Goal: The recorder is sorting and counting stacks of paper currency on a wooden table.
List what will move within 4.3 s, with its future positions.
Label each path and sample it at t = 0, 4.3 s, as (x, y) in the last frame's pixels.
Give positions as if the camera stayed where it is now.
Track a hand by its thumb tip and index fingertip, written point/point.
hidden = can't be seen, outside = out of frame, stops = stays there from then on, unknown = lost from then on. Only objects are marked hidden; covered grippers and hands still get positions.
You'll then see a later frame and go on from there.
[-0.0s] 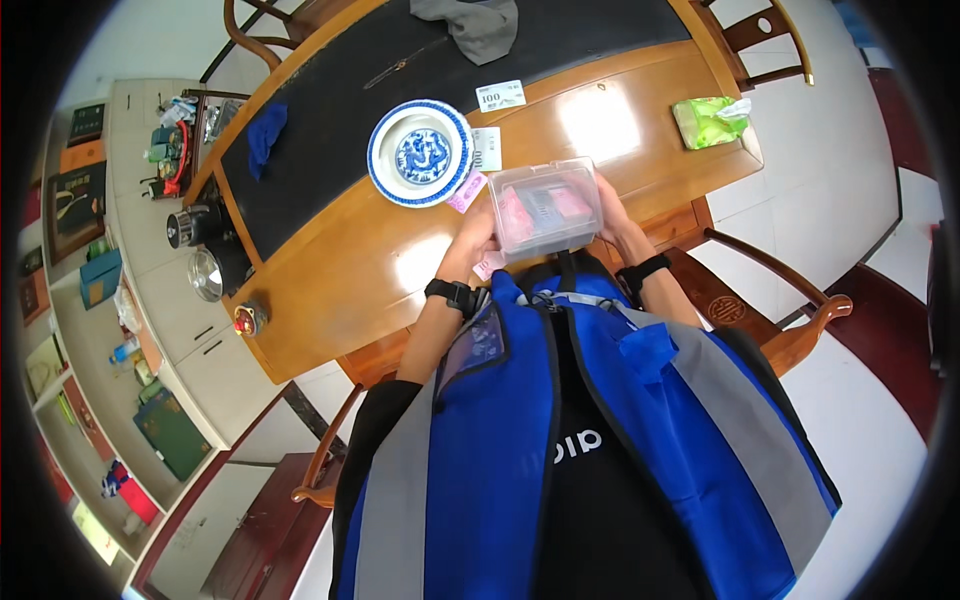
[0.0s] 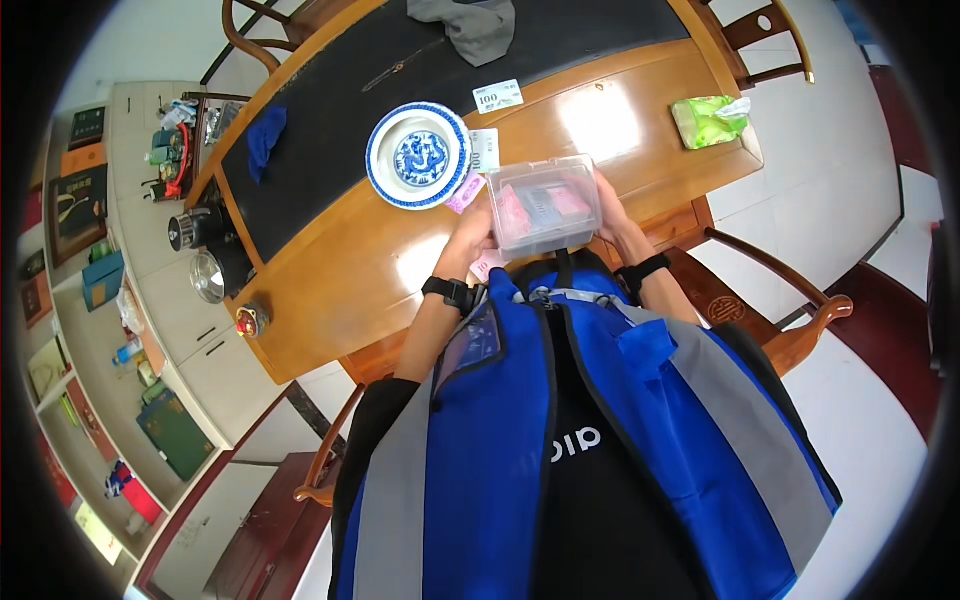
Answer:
clear plastic hinged box: (545, 207) (369, 254)
left hand: (499, 195)/(511, 197) (450, 276)/(415, 256)

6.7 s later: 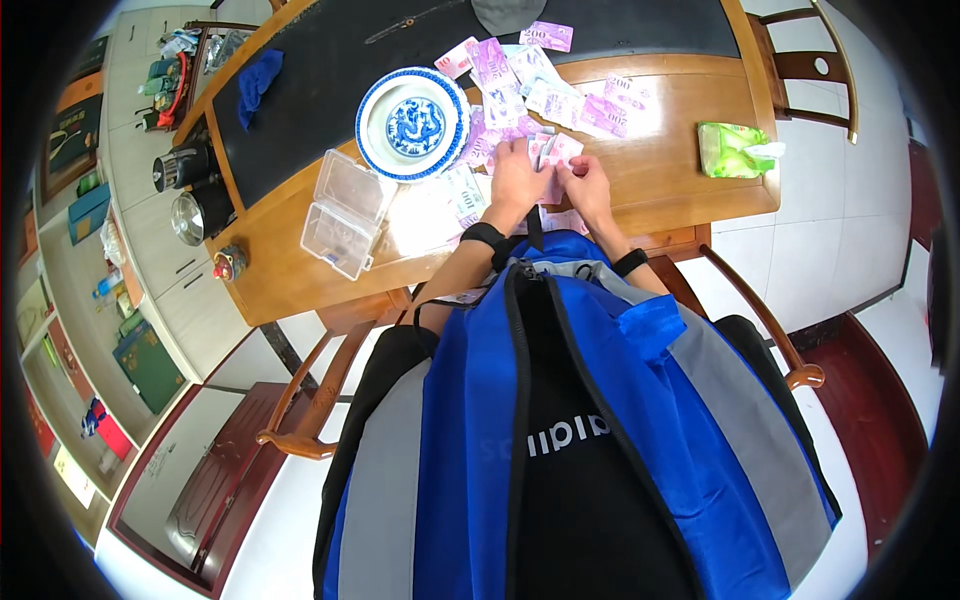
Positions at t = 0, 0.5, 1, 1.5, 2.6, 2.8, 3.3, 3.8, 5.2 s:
thick stack of banknotes topped by a pink 10: (557, 157) (554, 157) (553, 157) (555, 159) (551, 148) (548, 149) (517, 162) (502, 270) (502, 304)
left hand: (549, 172)/(522, 145) (547, 171)/(517, 132) (552, 169)/(501, 120) (552, 163)/(506, 122) (550, 161)/(541, 145) (548, 163)/(541, 148) (501, 174)/(513, 153) (497, 309)/(491, 234) (484, 356)/(475, 279)
right hand: (558, 172)/(573, 163) (555, 174)/(570, 160) (571, 166)/(575, 161) (579, 167)/(579, 160) (586, 156)/(571, 157) (588, 156)/(570, 160) (571, 115)/(552, 106) (510, 286)/(496, 225) (515, 324)/(517, 270)

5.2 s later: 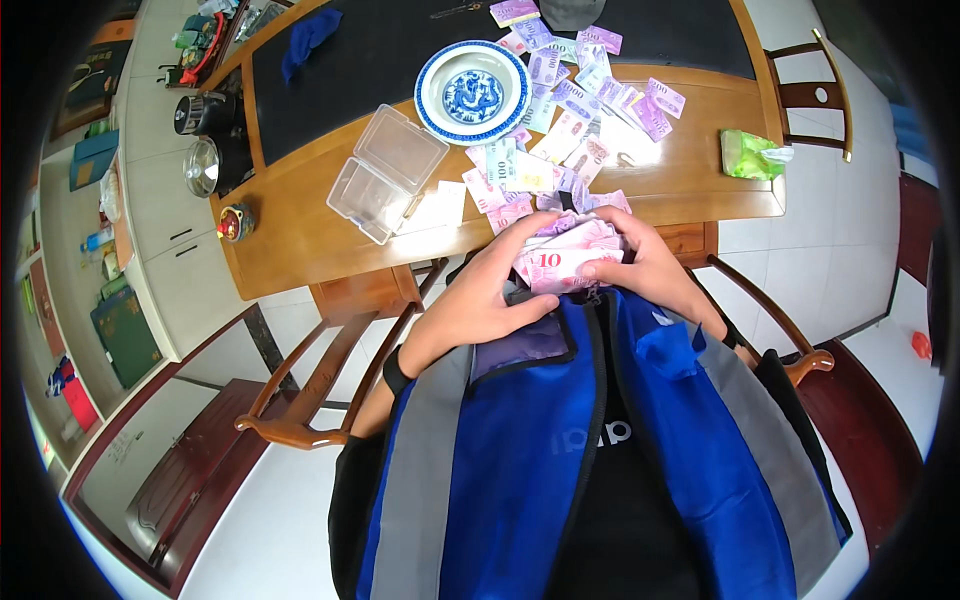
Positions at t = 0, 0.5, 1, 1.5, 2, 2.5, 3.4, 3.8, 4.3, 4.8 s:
thick stack of banknotes topped by a pink 10: (567, 256) (556, 253) (495, 280) (327, 182) (322, 169) (318, 172) (316, 178) (317, 172) (315, 176) (317, 185)
left hand: (552, 305)/(554, 219) (552, 289)/(527, 210) (501, 318)/(493, 265) (340, 199)/(321, 182) (332, 178)/(303, 166) (329, 178)/(304, 168) (323, 185)/(294, 175) (323, 182)/(303, 166) (329, 190)/(319, 177) (326, 194)/(316, 190)
right hand: (586, 272)/(582, 225) (559, 273)/(552, 226) (510, 305)/(498, 255) (320, 149)/(332, 164) (323, 134)/(320, 144) (312, 149)/(316, 153) (312, 153)/(314, 148) (314, 156)/(314, 149) (308, 169)/(306, 164) (443, 195)/(443, 201)

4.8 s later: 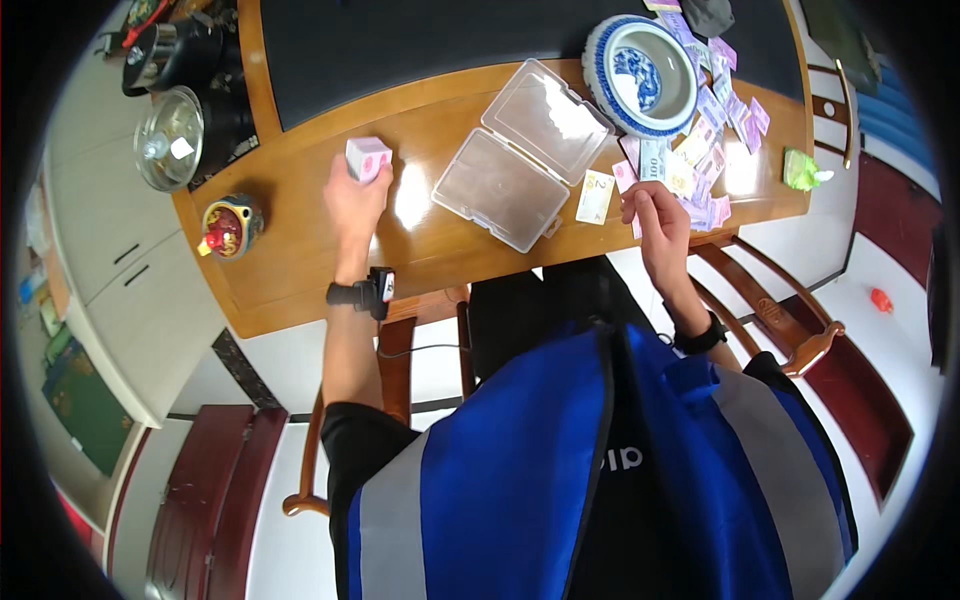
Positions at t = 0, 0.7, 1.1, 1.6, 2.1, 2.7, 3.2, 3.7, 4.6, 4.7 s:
thick stack of banknotes topped by a pink 10: (367, 156) (532, 209) (533, 206) (535, 204) (533, 203) (542, 210) (544, 204) (543, 202) (562, 211) (562, 211)
left hand: (386, 171)/(364, 164) (542, 202)/(515, 176) (533, 196)/(499, 178) (529, 203)/(509, 185) (530, 200)/(507, 185) (532, 180)/(538, 180) (507, 176)/(511, 172) (520, 185)/(509, 173) (504, 254)/(491, 239) (503, 254)/(490, 239)
right hand: (633, 196)/(622, 201) (531, 188)/(525, 199) (535, 196)/(530, 209) (539, 199)/(530, 211) (524, 206)/(516, 207) (540, 209)/(529, 210) (536, 215)/(526, 220) (594, 197)/(582, 192) (653, 159)/(656, 129) (656, 157)/(660, 126)

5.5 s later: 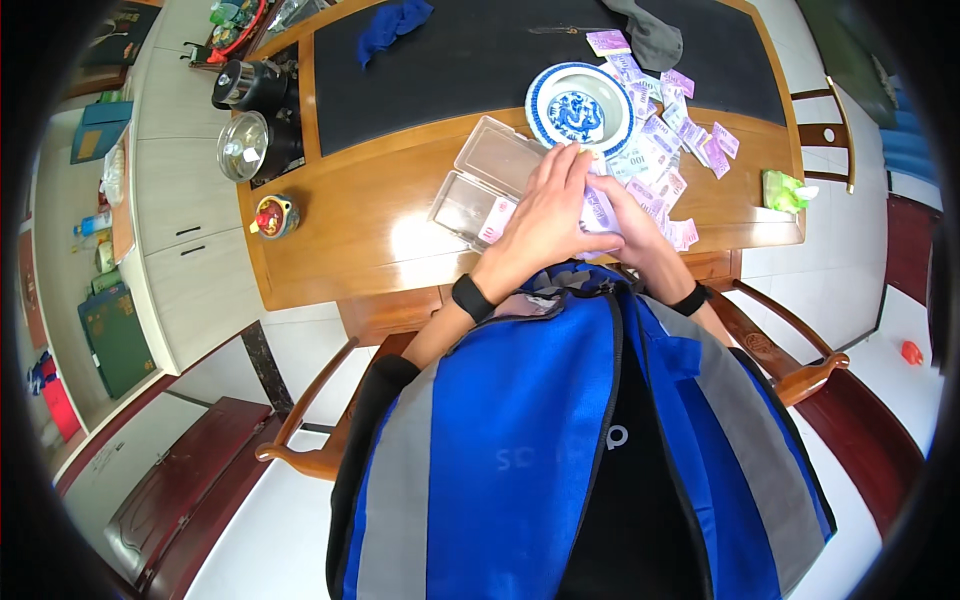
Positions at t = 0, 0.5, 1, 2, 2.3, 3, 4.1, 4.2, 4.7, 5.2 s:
small stack of banknotes topped by a purple 1000: (597, 207) (555, 282) (492, 223) (508, 215) (510, 213) (513, 222) (508, 218) stops
left hand: (611, 238)/(592, 154) (559, 306)/(547, 228) (514, 234)/(482, 211) (504, 227)/(484, 224) (510, 223)/(493, 217) (506, 197)/(515, 208) (466, 190)/(488, 200) (469, 189)/(487, 198) (483, 204)/(486, 208) (575, 232)/(568, 201)
right hand: (594, 177)/(570, 178) (536, 250)/(517, 250) (524, 232)/(518, 242) (547, 223)/(539, 231) (544, 224)/(536, 232) (516, 227)/(513, 226) (520, 223)/(512, 221) (522, 223)/(512, 223) (586, 224)/(583, 218) (678, 254)/(665, 262)

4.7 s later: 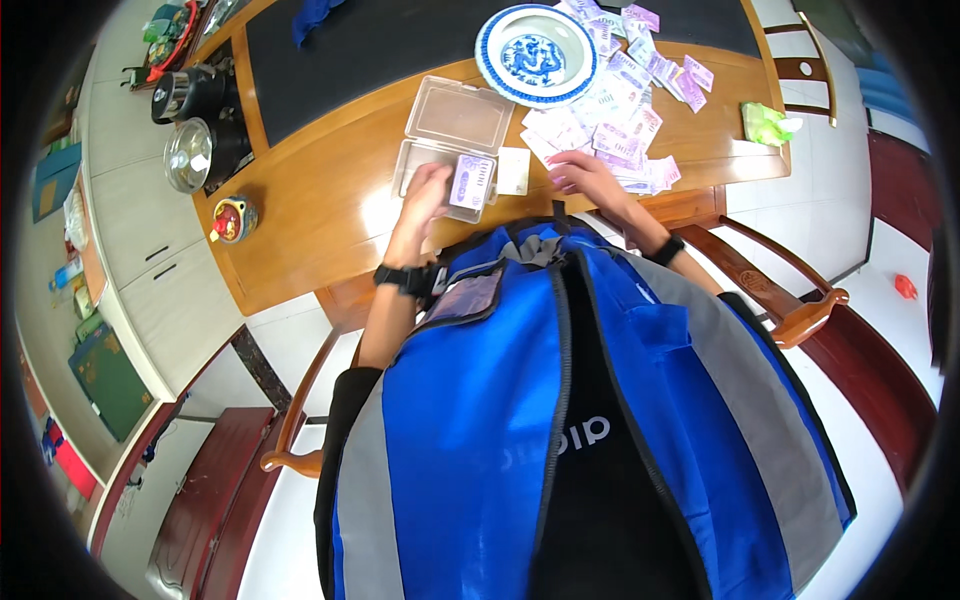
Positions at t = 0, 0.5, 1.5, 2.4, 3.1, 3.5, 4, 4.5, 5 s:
loose bunch of pink and purple banknotes: (622, 150) (622, 150) (636, 171) (638, 170) (636, 179) (636, 192) (634, 194) (580, 146) (562, 98)
left hand: (446, 166)/(451, 169) (549, 182)/(538, 150) (617, 202)/(633, 152) (630, 212)/(633, 173) (618, 187)/(622, 172) (614, 198)/(618, 180) (618, 210)/(617, 189) (587, 162)/(587, 143) (574, 129)/(575, 104)
right hand: (560, 173)/(556, 166) (662, 195)/(649, 204) (651, 188)/(636, 174) (649, 175)/(629, 173) (629, 175)/(620, 175) (634, 188)/(624, 185) (641, 185)/(622, 184) (655, 190)/(640, 198) (646, 77)/(623, 65)

